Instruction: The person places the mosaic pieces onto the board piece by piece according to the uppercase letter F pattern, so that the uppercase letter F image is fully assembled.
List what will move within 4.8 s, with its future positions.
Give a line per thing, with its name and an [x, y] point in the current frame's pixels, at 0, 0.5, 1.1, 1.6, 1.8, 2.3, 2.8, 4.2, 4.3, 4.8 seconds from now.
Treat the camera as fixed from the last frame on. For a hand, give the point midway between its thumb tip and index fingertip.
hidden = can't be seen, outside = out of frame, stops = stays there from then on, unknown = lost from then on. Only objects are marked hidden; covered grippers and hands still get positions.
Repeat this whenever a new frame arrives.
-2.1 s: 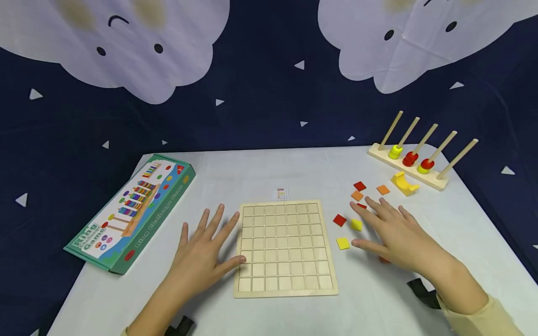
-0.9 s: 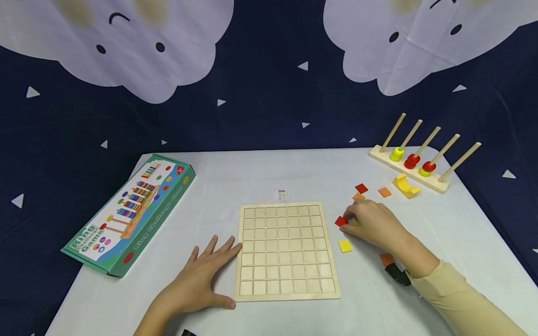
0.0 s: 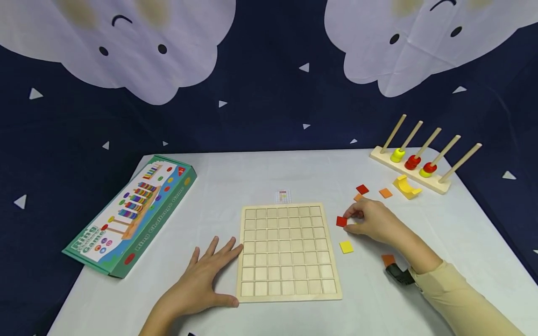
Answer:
red square mosaic tile: [341, 221] [337, 218] [306, 220] [281, 222] [276, 222] stops
right hand: [345, 225] [342, 220] [311, 223] [286, 223] [280, 224] [277, 225] [277, 225] [299, 207] [309, 202] [351, 188]

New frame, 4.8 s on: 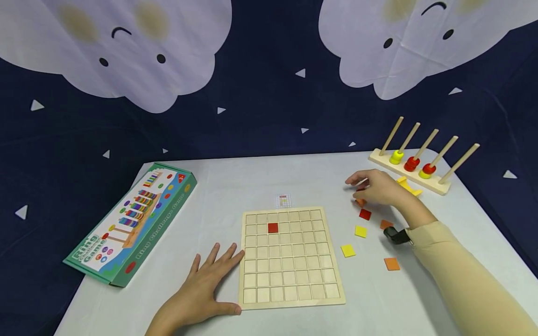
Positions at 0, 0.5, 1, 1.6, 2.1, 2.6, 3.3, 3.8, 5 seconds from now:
red square mosaic tile: [362, 192] [362, 192] [362, 192] [360, 190] [358, 190] [346, 188] [329, 199] [309, 212] [285, 225]
right hand: [350, 190] [365, 192] [366, 191] [364, 192] [361, 191] [351, 192] [333, 202] [314, 213] [292, 227]

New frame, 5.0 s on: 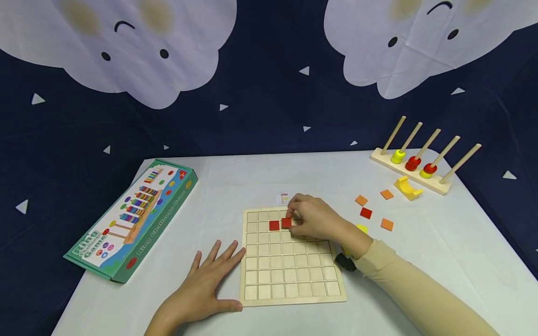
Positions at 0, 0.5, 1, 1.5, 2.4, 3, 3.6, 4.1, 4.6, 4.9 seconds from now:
red square mosaic tile: [366, 213] [366, 213] [366, 213] [366, 213] [366, 213] [366, 213] [366, 213] [366, 213] [362, 210] [351, 211]
right hand: [293, 225] [291, 226] [290, 226] [304, 219] [362, 211] [371, 216] [369, 217] [370, 216] [366, 213] [355, 213]

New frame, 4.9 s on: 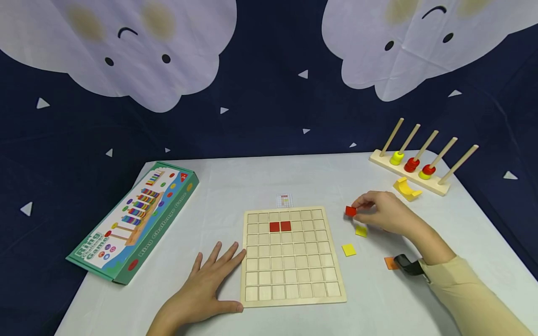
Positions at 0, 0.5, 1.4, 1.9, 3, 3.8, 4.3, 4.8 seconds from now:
red square mosaic tile: [351, 212] [329, 216] [301, 225] [297, 225] stops
right hand: [355, 214] [334, 218] [306, 227] [302, 227] [307, 224] [355, 201] [360, 202] [363, 204]

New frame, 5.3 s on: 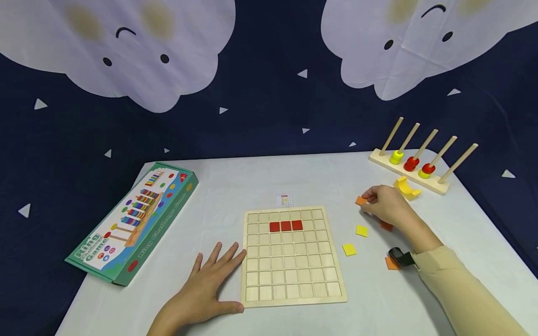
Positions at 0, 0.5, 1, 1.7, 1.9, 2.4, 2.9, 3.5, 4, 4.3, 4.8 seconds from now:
orange square mosaic tile: [361, 202] [350, 203] [329, 210] [299, 229] [291, 236] [281, 242] [275, 238] stops
right hand: [363, 204] [352, 206] [331, 213] [303, 231] [296, 237] [287, 244] [280, 240] [279, 239] [281, 240] [282, 240] [313, 231]

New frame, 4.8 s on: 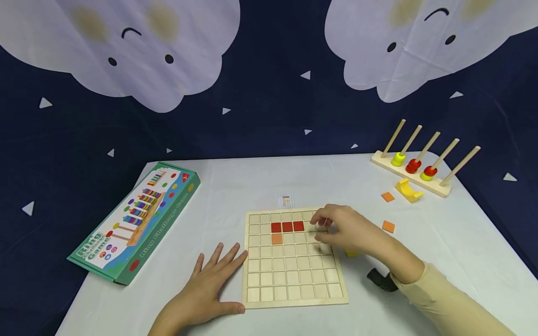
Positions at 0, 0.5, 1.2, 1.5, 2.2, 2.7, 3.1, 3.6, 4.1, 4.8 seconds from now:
orange square mosaic tile: [394, 266] [394, 266] [394, 266] [394, 266] [394, 266] [393, 266] [389, 263] [374, 251] [351, 239] [320, 235]
right hand: [315, 232] [361, 240] [404, 267] [408, 272] [401, 270] [397, 267] [393, 267] [378, 256] [356, 242] [325, 238]

